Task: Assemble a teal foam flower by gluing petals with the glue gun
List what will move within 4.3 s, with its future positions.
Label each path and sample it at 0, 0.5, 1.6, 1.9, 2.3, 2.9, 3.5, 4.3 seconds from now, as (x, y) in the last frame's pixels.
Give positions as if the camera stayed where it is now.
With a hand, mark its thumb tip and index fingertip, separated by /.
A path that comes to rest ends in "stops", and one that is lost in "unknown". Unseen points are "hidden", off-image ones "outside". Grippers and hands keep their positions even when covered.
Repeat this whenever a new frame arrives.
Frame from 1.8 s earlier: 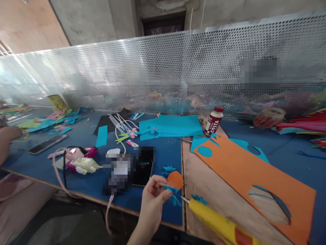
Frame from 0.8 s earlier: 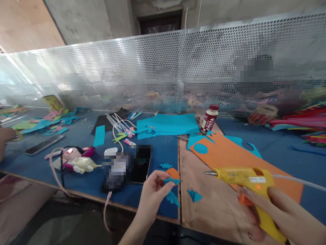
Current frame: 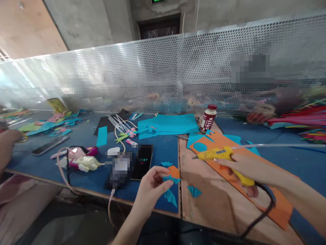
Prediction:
yellow glue gun: (223, 156) (224, 168) stops
teal foam petal: (194, 191) (194, 191) (187, 184) (186, 188) (182, 185) (184, 187) stops
left hand: (173, 180)/(169, 173) (173, 177)/(170, 173) (172, 181)/(169, 176) (173, 183)/(170, 178) (172, 181)/(171, 177) (170, 185)/(170, 176) (158, 177)/(164, 171) (182, 188)/(181, 178)
right hand: (216, 159)/(229, 168) (204, 183)/(204, 184) (191, 188)/(188, 184) (194, 191)/(188, 190) (190, 194)/(183, 183) (187, 185)/(185, 189) (186, 184)/(185, 185) (190, 187)/(185, 185)

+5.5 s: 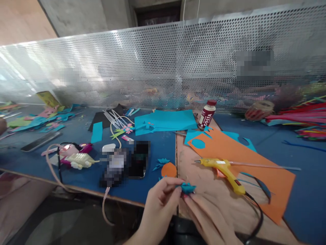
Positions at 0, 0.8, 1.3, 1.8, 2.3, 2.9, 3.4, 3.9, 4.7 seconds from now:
teal foam petal: (188, 188) (189, 187) (189, 186) (189, 188) (193, 202) (188, 189) (189, 190) (192, 200) (193, 197)
left hand: (184, 187)/(184, 185) (188, 188)/(184, 176) (188, 188)/(180, 171) (187, 189)/(179, 167) (185, 208)/(177, 169) (188, 188)/(176, 166) (187, 190)/(173, 164) (183, 196)/(168, 164) (185, 197)/(190, 200)
right hand: (198, 213)/(184, 199) (204, 208)/(188, 195) (201, 205)/(189, 193) (196, 194)/(193, 191) (196, 198)/(191, 193) (201, 201)/(190, 195) (198, 197)/(194, 195) (194, 200)/(192, 197) (196, 197)/(193, 200)

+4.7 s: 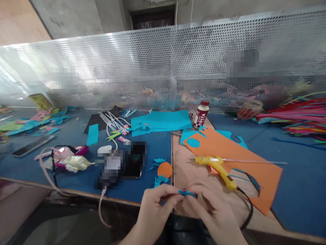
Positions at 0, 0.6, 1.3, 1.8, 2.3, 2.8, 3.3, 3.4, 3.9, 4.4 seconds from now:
teal foam flower: (161, 182) (161, 182) (158, 183) (159, 184) (164, 183) (168, 186) (169, 187) (169, 186) (171, 190) (173, 195)
teal foam petal: (186, 193) (186, 192) (186, 181) (175, 182) (174, 184) (174, 186) (176, 186) (176, 186) (179, 193) (180, 202)
left hand: (179, 194)/(184, 196) (180, 192)/(183, 195) (159, 183)/(161, 173) (159, 181)/(159, 181) (164, 183)/(157, 173) (166, 185)/(159, 173) (168, 186)/(161, 173) (167, 185)/(159, 173) (166, 189)/(157, 178) (168, 197)/(161, 186)
right hand: (189, 193)/(187, 196) (188, 191)/(186, 194) (188, 188)/(187, 184) (177, 184)/(177, 185) (177, 188)/(176, 188) (179, 189)/(179, 189) (179, 191)/(179, 191) (178, 190)/(178, 188) (179, 196)/(179, 193) (183, 205)/(181, 203)

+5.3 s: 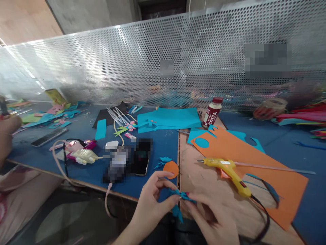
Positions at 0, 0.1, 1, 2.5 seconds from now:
teal foam flower: (178, 201) (177, 202) (175, 197) (157, 180)
teal foam petal: (186, 197) (185, 197) (183, 191) hidden
left hand: (178, 197)/(172, 177) (178, 197)/(172, 177) (178, 193)/(169, 171) (158, 172)/(157, 175)
right hand: (188, 203)/(187, 199) (187, 203)/(186, 200) (183, 196)/(181, 194) (168, 161)/(167, 157)

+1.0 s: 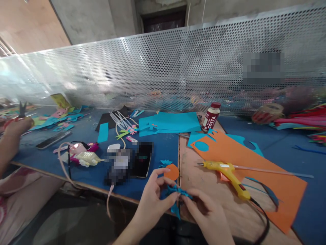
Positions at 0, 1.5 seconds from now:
teal foam flower: (176, 198) (158, 182)
left hand: (178, 194)/(170, 173) (158, 173)/(158, 177)
right hand: (183, 197)/(181, 196) (169, 164)/(167, 160)

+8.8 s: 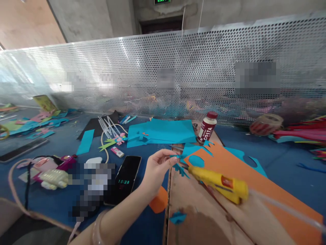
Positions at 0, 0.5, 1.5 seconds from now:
teal foam flower: (180, 164) (170, 160) (180, 174)
teal foam petal: (178, 218) (178, 218) (191, 197)
left hand: (178, 156)/(176, 155) (174, 153)/(172, 152) (183, 165)/(180, 164)

